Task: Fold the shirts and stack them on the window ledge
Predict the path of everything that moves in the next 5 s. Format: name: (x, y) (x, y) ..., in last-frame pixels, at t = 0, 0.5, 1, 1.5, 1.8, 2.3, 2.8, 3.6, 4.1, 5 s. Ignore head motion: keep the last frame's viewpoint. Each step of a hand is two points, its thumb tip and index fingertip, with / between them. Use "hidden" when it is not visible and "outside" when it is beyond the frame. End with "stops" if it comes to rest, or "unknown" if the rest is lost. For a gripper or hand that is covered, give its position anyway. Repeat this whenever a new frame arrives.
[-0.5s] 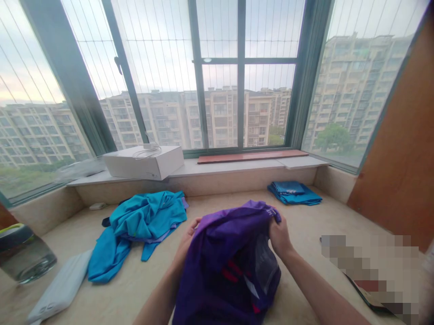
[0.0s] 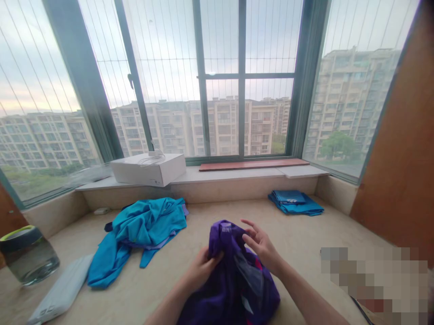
purple shirt: (231, 275) (186, 243) (157, 221) stops
blue shirt with white print: (293, 198) (293, 198) (293, 198) (293, 198) (286, 201) (224, 240) (218, 242) (215, 252) (218, 257) (219, 253)
blue marathon shirt with red emblem: (302, 209) (302, 209) (302, 209) (302, 209) (300, 211) (227, 258) (236, 243) stops
right hand: (243, 236)/(240, 222) (244, 236)/(238, 231) (266, 216)/(265, 208) (280, 207)/(286, 202) (276, 209)/(280, 208) (231, 244)/(231, 238) (235, 238)/(230, 238) (233, 246)/(229, 223) (228, 249)/(220, 235) (239, 253)/(226, 241)

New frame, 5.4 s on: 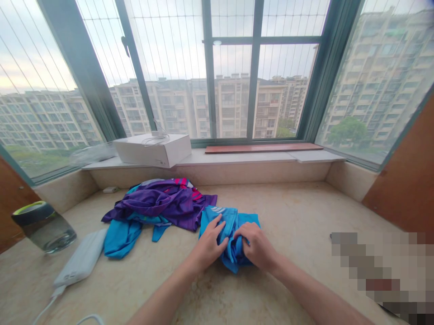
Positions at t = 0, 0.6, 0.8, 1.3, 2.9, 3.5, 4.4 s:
blue shirt with white print: (225, 233) (236, 246) (238, 249) (239, 232) (159, 187) (127, 199) (127, 199)
blue marathon shirt with red emblem: (249, 223) (249, 223) (249, 223) (249, 223) (249, 223) (249, 223) (234, 246)
left hand: (226, 238)/(227, 223) (229, 229)/(231, 234) (232, 234)/(226, 246) (198, 208)/(201, 211) (162, 194)/(163, 190) (213, 252)/(222, 247) (216, 253)/(224, 255)
right hand: (243, 239)/(233, 241) (232, 234)/(235, 236) (237, 228)/(240, 233) (271, 198)/(266, 200) (233, 255)/(223, 247) (244, 241)/(239, 234) (244, 245)/(239, 233)

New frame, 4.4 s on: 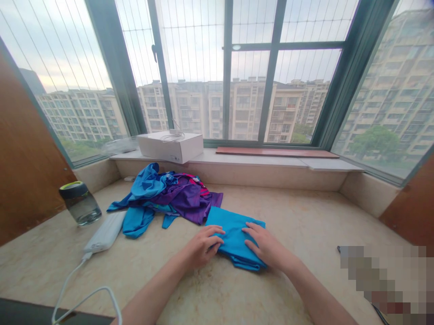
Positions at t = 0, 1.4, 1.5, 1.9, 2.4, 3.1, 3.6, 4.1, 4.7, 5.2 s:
blue marathon shirt with red emblem: (235, 237) (236, 251) (242, 267) (244, 268) (235, 252) (238, 246) (242, 239) (237, 255) (244, 243) (240, 247)
left hand: (219, 244)/(226, 246) (213, 239)/(219, 222) (215, 242)/(219, 223) (222, 265)/(232, 246) (216, 232)/(214, 240) (220, 240)/(225, 238) (218, 256)/(223, 252) (225, 271)/(225, 248) (218, 268)/(226, 249) (220, 269)/(226, 249)
right hand: (246, 241)/(242, 229) (255, 215)/(255, 228) unknown

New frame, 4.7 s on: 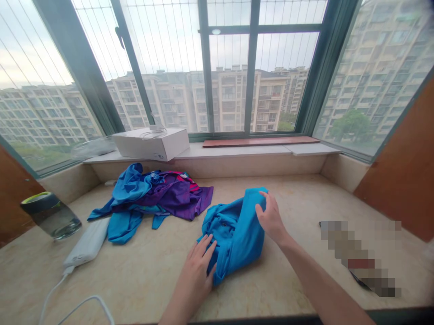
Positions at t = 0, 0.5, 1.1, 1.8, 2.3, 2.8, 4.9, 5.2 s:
blue marathon shirt with red emblem: (234, 235) (231, 239) (217, 258) (224, 264) (229, 263) (225, 264) hidden (148, 201)
left hand: (211, 262)/(218, 242) (214, 262)/(218, 243) (214, 262)/(217, 257) (210, 253)/(215, 252) (212, 255)/(216, 259) (209, 255)/(214, 268) unknown
right hand: (257, 203)/(258, 193) (233, 235)/(229, 228) (230, 247)/(230, 251) (238, 249)/(229, 235) unknown

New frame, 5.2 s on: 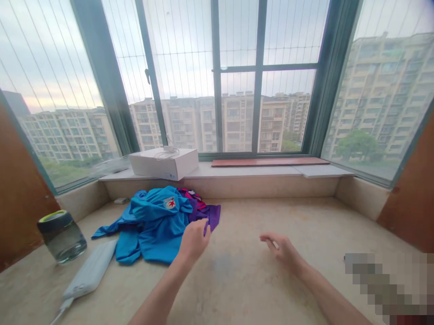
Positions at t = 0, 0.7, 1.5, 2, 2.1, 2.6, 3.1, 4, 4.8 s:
left hand: (206, 227)/(208, 223) (219, 242)/(223, 245) (222, 246)/(226, 251) (222, 247)/(225, 252) (222, 247)/(225, 252) (223, 251)/(224, 257) (225, 251)/(225, 258) (208, 236)/(213, 228) (209, 240)/(212, 241)
right hand: (265, 241)/(258, 242) (262, 246)/(255, 247) (260, 254)/(252, 254) (260, 255)/(252, 256) (259, 254)/(252, 255) (259, 254)/(253, 255) (259, 255)/(253, 256) (262, 255)/(254, 255) (264, 252)/(257, 251)

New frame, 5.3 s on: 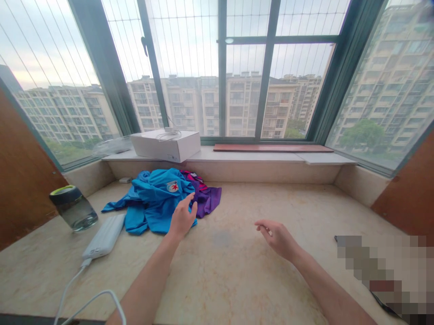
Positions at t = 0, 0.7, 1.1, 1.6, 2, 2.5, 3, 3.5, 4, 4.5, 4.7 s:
blue marathon shirt with red emblem: (162, 199) (179, 200) (247, 223) (256, 232) (252, 231) (251, 225) (260, 239) (261, 274) (224, 276) (253, 267) (249, 255)
left hand: (196, 204)/(195, 194) (200, 192)/(201, 189) (269, 230)/(275, 207) (234, 219)/(232, 205) unknown
right hand: (261, 228)/(254, 228) (259, 226)/(250, 222) (257, 226)/(254, 227) (273, 207)/(270, 207) (269, 219)/(267, 218) (303, 202)/(297, 207) (319, 192)/(312, 187) (267, 251)/(250, 222) (255, 265)/(253, 263) (285, 170)/(283, 170) (276, 186)/(280, 176)

